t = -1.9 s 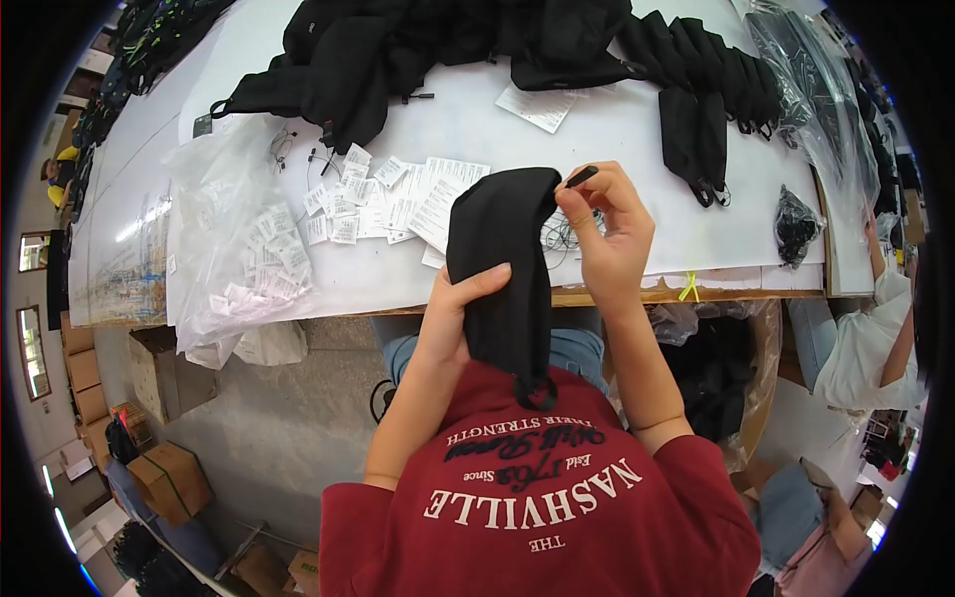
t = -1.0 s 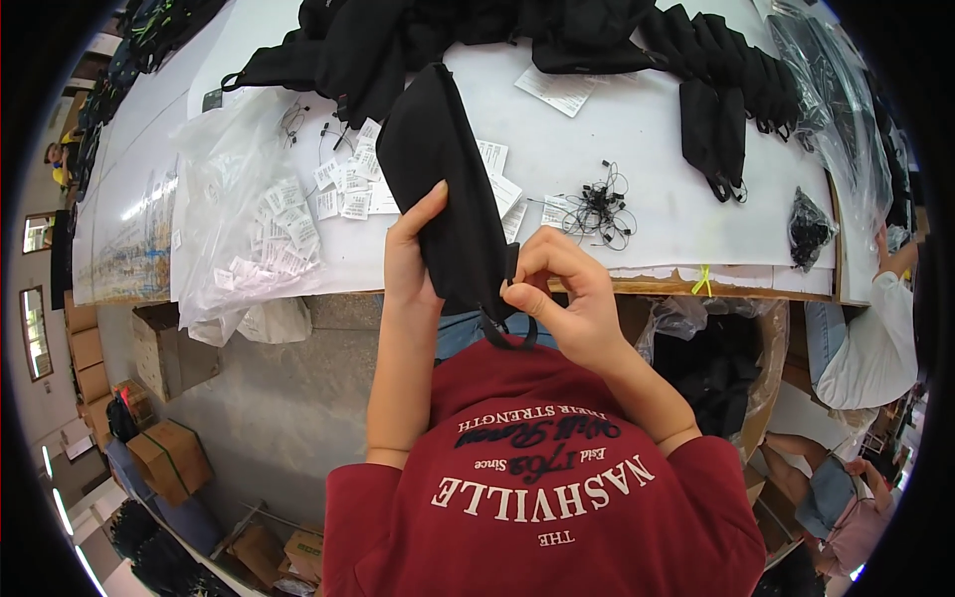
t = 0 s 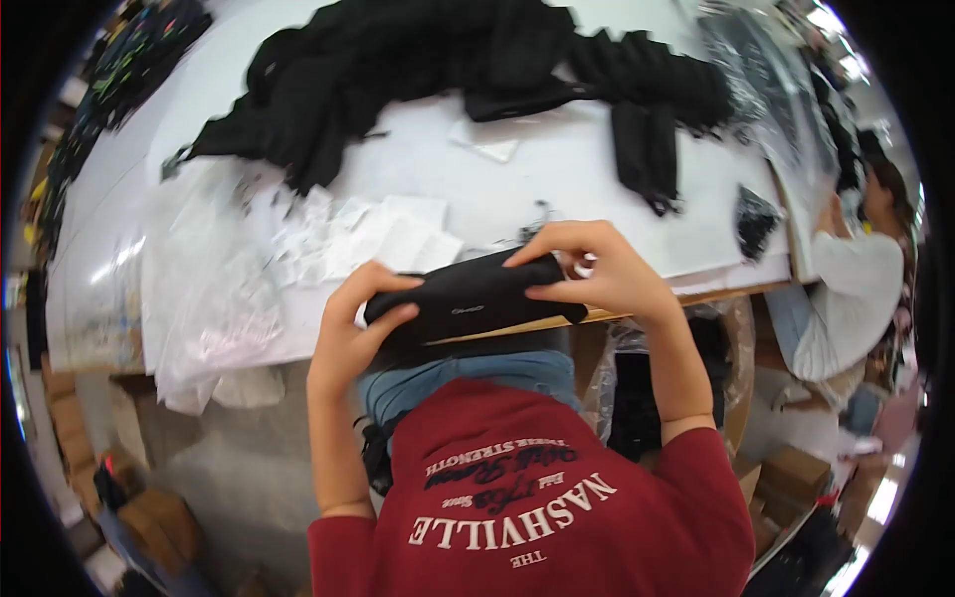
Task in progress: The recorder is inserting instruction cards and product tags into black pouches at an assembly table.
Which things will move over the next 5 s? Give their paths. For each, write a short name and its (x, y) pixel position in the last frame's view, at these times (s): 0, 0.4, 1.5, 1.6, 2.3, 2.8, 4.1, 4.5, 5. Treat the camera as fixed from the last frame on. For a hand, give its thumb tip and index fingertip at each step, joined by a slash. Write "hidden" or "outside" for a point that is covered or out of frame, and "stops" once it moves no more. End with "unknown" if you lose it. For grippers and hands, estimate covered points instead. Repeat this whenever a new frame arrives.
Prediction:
black zippered pouch: (470, 296) (733, 124) (681, 150) (679, 149) (670, 151) stops
folded black and white instruction card: (418, 246) (418, 246) (416, 256) (416, 257) (411, 275) (433, 315) (444, 303) (446, 309) (449, 342)
black string tag fastener: hidden hidden hidden hidden hidden (503, 224) (474, 278) (472, 286) (467, 306)
left hand: (416, 310)/(418, 280) (406, 270)/(383, 233) (400, 274)/(371, 241) (399, 274)/(370, 243) (393, 288)/(380, 283) (465, 334)/(418, 288) (459, 308)/(443, 286) (447, 312)/(446, 290) (456, 303)/(454, 301)
right hand: (543, 289)/(525, 258) (711, 165)/(723, 153) (676, 187)/(689, 167) (674, 186)/(686, 166) (518, 233)/(524, 226) (507, 238)/(516, 235) (482, 288)/(486, 280) (481, 289)/(482, 276) (476, 307)/(479, 303)

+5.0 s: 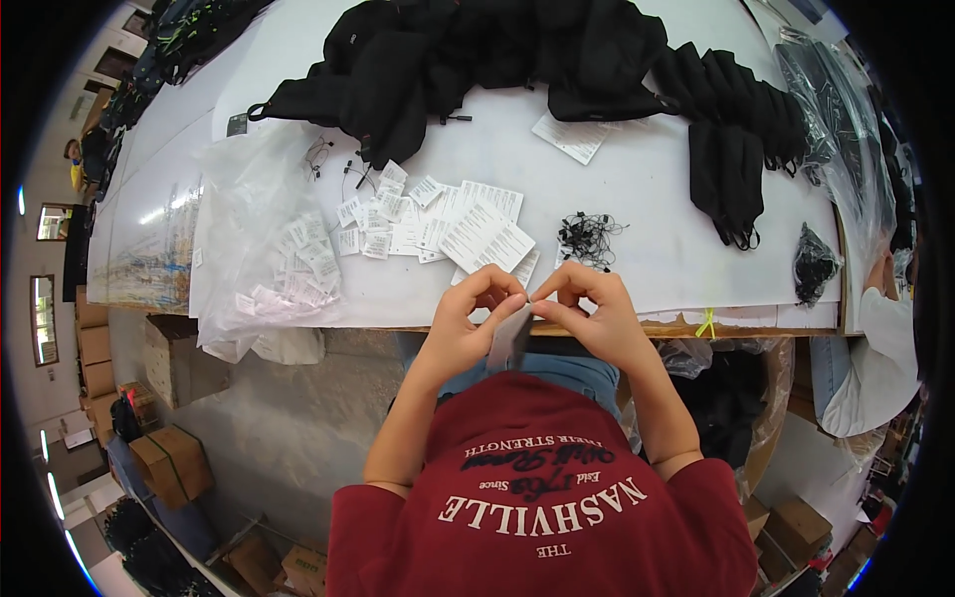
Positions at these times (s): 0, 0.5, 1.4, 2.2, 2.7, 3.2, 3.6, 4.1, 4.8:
black zippered pouch: (379, 93) (379, 93) (379, 93) (379, 93) (415, 122) (489, 207) stops
folded black and white instruction card: (509, 337) (513, 310) (530, 295) (545, 274) (540, 285) (528, 284) (535, 284) (533, 296) (533, 296)
black string tag fastener: (530, 303) (539, 292) (538, 279) (548, 279) (553, 267) (525, 262) (519, 270) (511, 264) (516, 256)
left hand: (519, 299)/(517, 297) (395, 173)/(382, 165) (527, 292)/(528, 268) (496, 231)/(482, 211) (452, 180)/(443, 178) (505, 274)/(513, 261) (498, 274)/(496, 269) (493, 264)/(495, 261) (502, 269)/(504, 261)
right hand: (538, 306)/(541, 301) (539, 297)/(539, 298) (544, 287)/(543, 280) (551, 286)/(549, 287) (554, 284)/(553, 285) (531, 275)/(532, 272) (537, 278)/(538, 267) (544, 277)/(550, 265) (530, 245)/(535, 233)

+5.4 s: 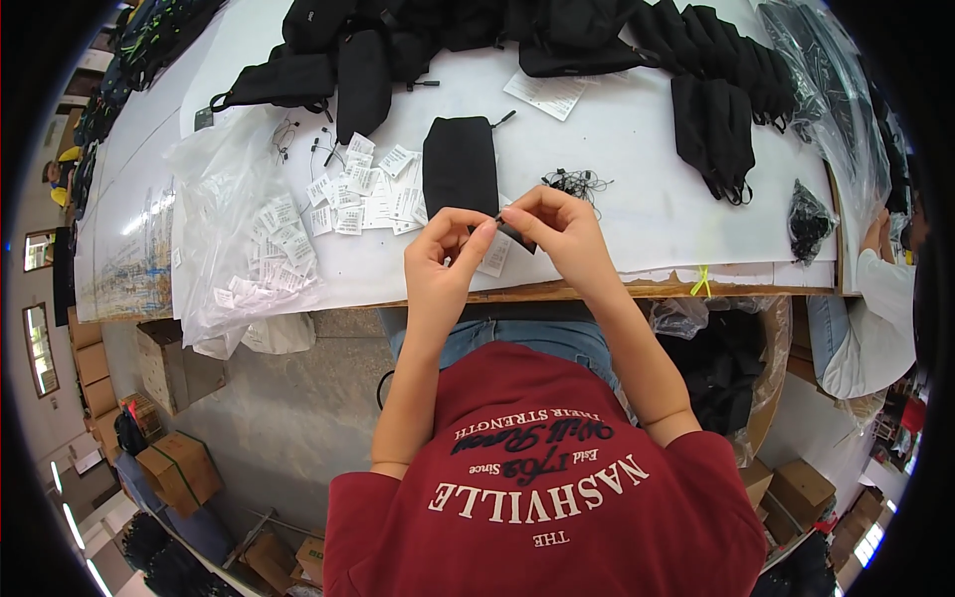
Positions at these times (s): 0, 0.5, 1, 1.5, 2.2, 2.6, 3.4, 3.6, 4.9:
black zippered pouch: (460, 172) (460, 172) (460, 172) (477, 176) (639, 201) (549, 246) (530, 266) (531, 272) (481, 257)
folded black and white instruction card: (516, 239) (520, 242) (517, 240) (564, 272) (586, 305) (573, 352) hidden hidden (656, 184)
black string tag fastener: (498, 219) (501, 221) (497, 228) hidden hidden hidden hidden hidden (618, 233)
left hand: (488, 225)/(487, 228) (495, 230)/(485, 228) (486, 235)/(481, 232) (556, 303)/(562, 293) (544, 272)/(540, 220) (505, 264)/(519, 254) (508, 287)/(519, 274) (505, 293)/(518, 279) (461, 286)/(450, 274)
right hand: (502, 221)/(506, 226) (509, 218)/(513, 228) (526, 189)/(514, 205) (497, 192)/(478, 204) (638, 207)/(604, 167) (575, 222)/(542, 211) (544, 243)/(515, 238) (559, 233)/(523, 237) (656, 179)/(646, 177)

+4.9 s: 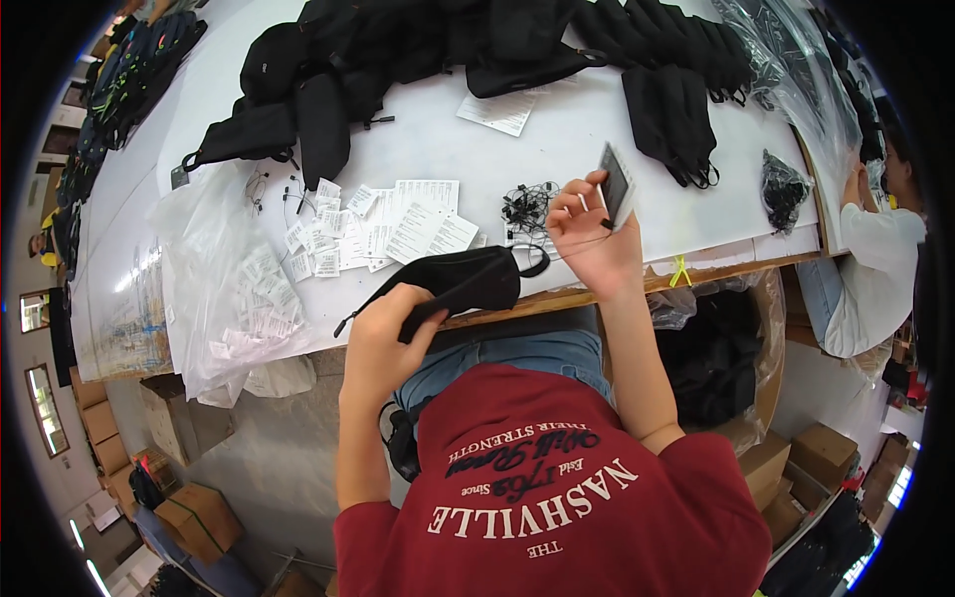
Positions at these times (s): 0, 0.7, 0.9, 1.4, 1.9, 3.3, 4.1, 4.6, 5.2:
black zippered pouch: (452, 285) (484, 321) (489, 315) (470, 351) (459, 296) (477, 289) (421, 244) (474, 298) (744, 87)
folded black and white instruction card: (616, 185) (549, 223) (470, 283) hidden hidden hidden hidden hidden hidden
small white product label: hidden hidden hidden (358, 246) (388, 241) hidden hidden hidden hidden
left hand: (438, 314)/(426, 305) (469, 348)/(456, 332) (476, 344)/(466, 322) (384, 241)/(373, 236) (393, 243)/(391, 231) (492, 295)/(485, 263) (408, 242)/(422, 227) (420, 301)/(394, 253) (427, 243)/(401, 214)
right hand: (616, 180)/(605, 180) (552, 194)/(546, 200) (483, 291)/(504, 285) (511, 369)/(527, 348) (518, 330)/(523, 314) (523, 213)/(528, 215) (488, 326)/(467, 291) (540, 299)/(517, 246) (749, 136)/(758, 111)

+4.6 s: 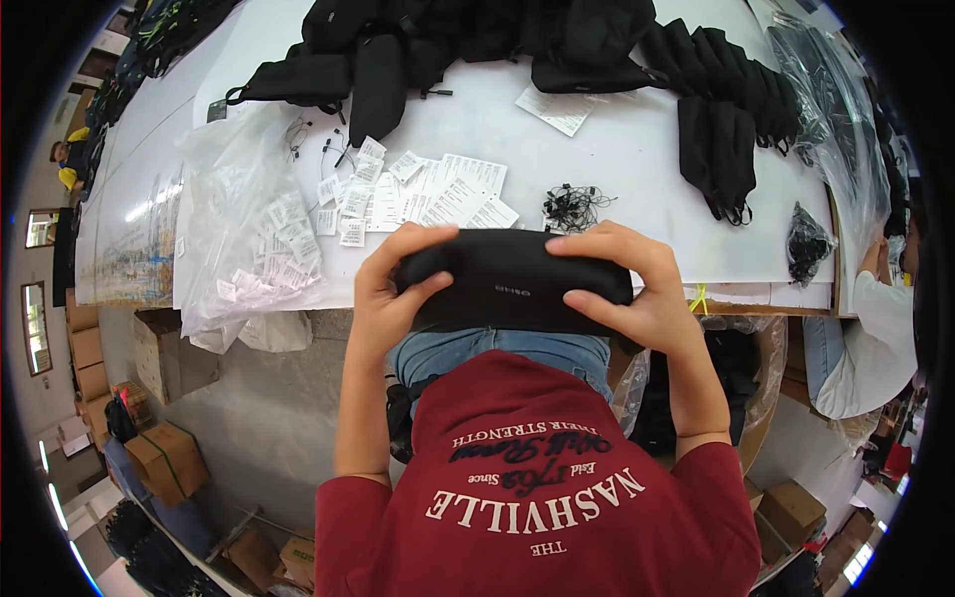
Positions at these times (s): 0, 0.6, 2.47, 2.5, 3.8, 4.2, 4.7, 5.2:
black zippered pouch: (510, 281) (792, 137) (759, 164) stops
folded black and white instruction card: (475, 212) (468, 223) (495, 301) (494, 300) (504, 296) (513, 312) (513, 314) (560, 275)
black string tag fastener: hidden hidden (668, 199) (661, 188) (544, 264) (542, 270) (522, 252) (578, 261)
tangle of black string fasteners: (571, 209) (571, 209) (609, 221) stops
left hand: (448, 276)/(433, 223) (460, 222)/(439, 188) (499, 299)/(485, 281) (500, 301)/(485, 281) (521, 291)/(513, 274) (501, 296)/(513, 277) (512, 240)/(510, 242) (430, 27)/(416, 35)
right hand: (572, 295)/(561, 238) (786, 184)/(798, 162) (687, 147)/(698, 124) (679, 149)/(688, 122) (547, 276)/(559, 211) (544, 275)/(548, 257) (529, 271)/(535, 269) (581, 266)/(581, 267)

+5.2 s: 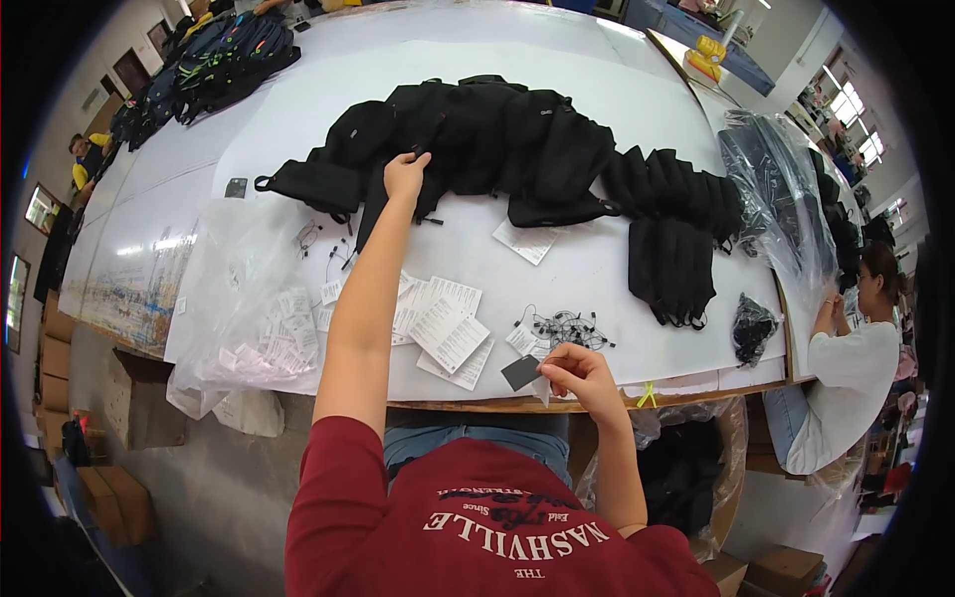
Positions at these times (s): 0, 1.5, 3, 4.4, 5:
black zippered pouch: (427, 176) (470, 297) (470, 297) (507, 344) (499, 363)
folded black and white instruction card: (527, 375) (517, 337) (501, 355) hidden hidden
black string tag fastener: (542, 364) (501, 338) (505, 354) hidden hidden
left hand: (432, 153)/(420, 158) (468, 336)/(468, 336) (497, 362)/(492, 360) (471, 353)/(482, 347) (475, 379)/(492, 363)
right hand: (545, 368)/(545, 369) (538, 337)/(541, 330) (511, 352)/(519, 335) (524, 343)/(541, 349) (516, 359)/(533, 363)

